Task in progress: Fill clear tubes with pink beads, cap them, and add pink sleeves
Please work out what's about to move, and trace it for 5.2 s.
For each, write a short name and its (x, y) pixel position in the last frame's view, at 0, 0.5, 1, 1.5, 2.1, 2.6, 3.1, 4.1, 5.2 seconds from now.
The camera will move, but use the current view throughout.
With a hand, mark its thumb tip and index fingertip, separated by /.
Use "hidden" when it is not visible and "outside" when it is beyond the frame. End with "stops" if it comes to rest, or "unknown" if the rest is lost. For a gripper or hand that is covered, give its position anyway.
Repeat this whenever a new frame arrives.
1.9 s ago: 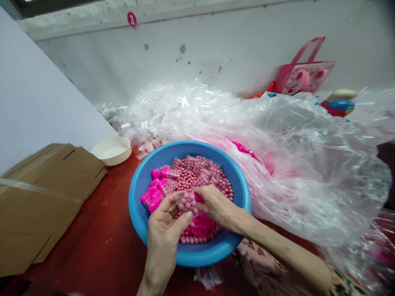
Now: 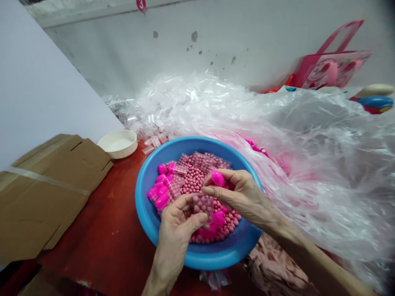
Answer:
clear tube of pink beads: (202, 207) (205, 211) (203, 210) (202, 215) (193, 209) (197, 204) (192, 203) (191, 201) (190, 194)
bright pink flip cap: (218, 179) (217, 187) (228, 189) (219, 200) (206, 209) (211, 187) (202, 197) (214, 178) (205, 178)
left hand: (208, 212)/(204, 198) (213, 216)/(211, 202) (208, 216)/(204, 204) (207, 220)/(207, 206) (210, 217)/(200, 195) (205, 212)/(198, 197) (201, 209)/(194, 190) (199, 205)/(198, 194) (197, 199)/(197, 180)
right hand: (202, 188)/(209, 192) (198, 197)/(205, 200) (211, 194)/(218, 199) (213, 207)/(228, 217) (199, 209)/(190, 204) (208, 187)/(209, 203) (197, 203)/(197, 203) (210, 182)/(211, 186) (203, 180)/(202, 191)

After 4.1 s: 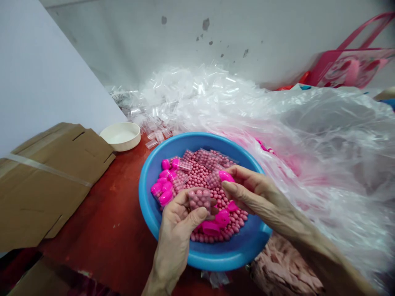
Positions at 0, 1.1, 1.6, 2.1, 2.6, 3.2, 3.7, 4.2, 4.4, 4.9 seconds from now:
clear tube of pink beads: (200, 201) (200, 193) (195, 185) (193, 185) (196, 191) (198, 204) (201, 208) (203, 205) (202, 203) (193, 187)
bright pink flip cap: (226, 178) (218, 177) (226, 169) (222, 167) (205, 175) (213, 182) (216, 189) (220, 180) (220, 184) (211, 181)
left hand: (209, 205)/(208, 194) (207, 199)/(208, 179) (205, 193)/(203, 177) (202, 197)/(198, 175) (202, 198)/(203, 186) (201, 205)/(202, 193) (196, 209)/(198, 194) (198, 205)/(202, 193) (198, 206)/(202, 193) (195, 195)/(191, 180)
right hand: (222, 182)/(222, 186) (215, 179)/(213, 191) (225, 172)/(225, 189) (224, 168)/(222, 185) (204, 178)/(205, 190) (203, 194)/(206, 196) (208, 202)/(221, 204) (214, 191)/(217, 196) (212, 197)/(222, 199) (200, 187)/(209, 191)

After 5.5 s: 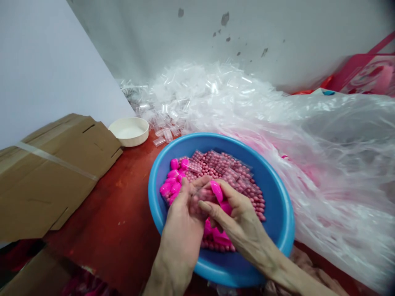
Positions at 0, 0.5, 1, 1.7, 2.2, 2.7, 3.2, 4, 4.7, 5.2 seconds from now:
clear tube of pink beads: (200, 202) (201, 201) (204, 197) (209, 201) (202, 207) (209, 208) (205, 206) (209, 204) (208, 206) (209, 208)
bright pink flip cap: (218, 195) (221, 196) (231, 188) (236, 172) (214, 198) (226, 177) (216, 187) (219, 192) (221, 197) (223, 197)
left hand: (183, 179)/(203, 178) (189, 180)/(206, 177) (205, 197)/(203, 186) (209, 200)/(209, 189) (208, 205)/(207, 191) (208, 204)/(209, 193) (213, 207)/(206, 188) (212, 208)/(209, 190) (213, 210)/(212, 192) (214, 211)/(210, 193)
right hand: (208, 197)/(211, 197) (203, 202)/(206, 202) (214, 198)/(206, 188) (223, 181)/(226, 183) (220, 204)/(202, 187) (225, 183)/(221, 196) (219, 167)/(224, 161) (224, 189)/(225, 185) (225, 200)/(217, 195) (234, 205)/(224, 189)

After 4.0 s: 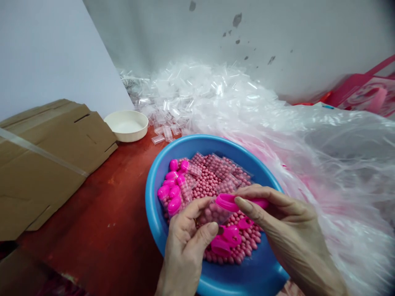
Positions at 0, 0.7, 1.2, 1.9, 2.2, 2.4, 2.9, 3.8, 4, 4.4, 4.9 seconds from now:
clear tube of pink beads: (214, 214) (214, 216) (215, 219) (216, 223) (218, 233) (218, 237) (223, 244) (213, 240) (217, 240) (230, 271) (233, 287)
bright pink flip cap: (228, 202) (232, 208) (234, 208) (234, 217) (233, 221) (232, 225) (232, 228) (224, 225) (229, 226) (239, 254) (241, 261)
left hand: (218, 219)/(215, 198) (219, 221)/(219, 201) (220, 222)/(217, 202) (223, 225)/(216, 203) (228, 234)/(223, 211) (230, 237)/(223, 217) (233, 233)/(226, 215) (221, 230)/(217, 210) (229, 238)/(221, 209) (256, 273)/(245, 246) (257, 279)/(227, 228)
right hand: (234, 199)/(237, 195) (234, 211)/(228, 206) (243, 217)/(238, 201) (247, 224)/(238, 210) (250, 236)/(242, 219) (246, 245)/(239, 223) (220, 255)/(232, 219) (210, 255)/(243, 220) (221, 253)/(238, 215) (241, 268)/(238, 245) outside/(257, 242)

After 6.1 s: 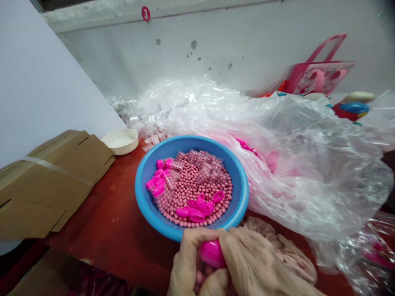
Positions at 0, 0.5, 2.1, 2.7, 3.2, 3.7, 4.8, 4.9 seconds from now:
clear tube of pink beads: (204, 274) hidden hidden (167, 196) hidden hidden (165, 202) (165, 202)
bright pink flip cap: (212, 252) (249, 268) hidden (174, 197) (166, 196) (157, 194) stops
clear tube of pink beads: hidden hidden hidden hidden hidden (201, 184) (204, 211) (204, 210)
bright pink flip cap: (218, 197) (218, 197) (218, 197) (218, 197) (218, 197) (214, 196) (208, 198) (206, 197)
crumpled beige-pink cloth: (283, 251) (283, 251) (264, 253) (270, 251) (271, 254) (270, 247) stops
left hand: (218, 271)/(209, 238) (252, 281)/(257, 271) unknown
right hand: (222, 268)/(211, 249) (255, 274)/(247, 250) (250, 237)/(249, 225) (252, 244)/(251, 240) (249, 259)/(248, 237) (221, 191)/(216, 195) (215, 191)/(218, 207) (222, 197)/(213, 204)

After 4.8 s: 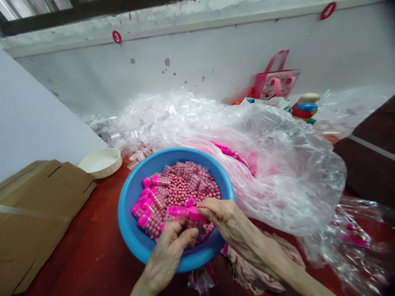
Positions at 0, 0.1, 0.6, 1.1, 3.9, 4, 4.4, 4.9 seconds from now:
clear tube of pink beads: (194, 229) (193, 228) (190, 230) (187, 233) hidden hidden outside outside
bright pink flip cap: (195, 215) (194, 214) (191, 215) (190, 218) hidden outside outside (240, 284)
left hand: (196, 227)/(195, 226) (195, 226)/(195, 228) (194, 222)/(195, 212) (189, 221)/(191, 214) outside/(262, 295) outside outside (255, 292)/(246, 273)
right hand: (199, 208)/(205, 224) (206, 213)/(200, 221) (195, 239)/(192, 218) (193, 239)/(192, 233) (233, 271)/(229, 275) (238, 253)/(230, 272) (240, 240)/(224, 265) (232, 226)/(212, 249)

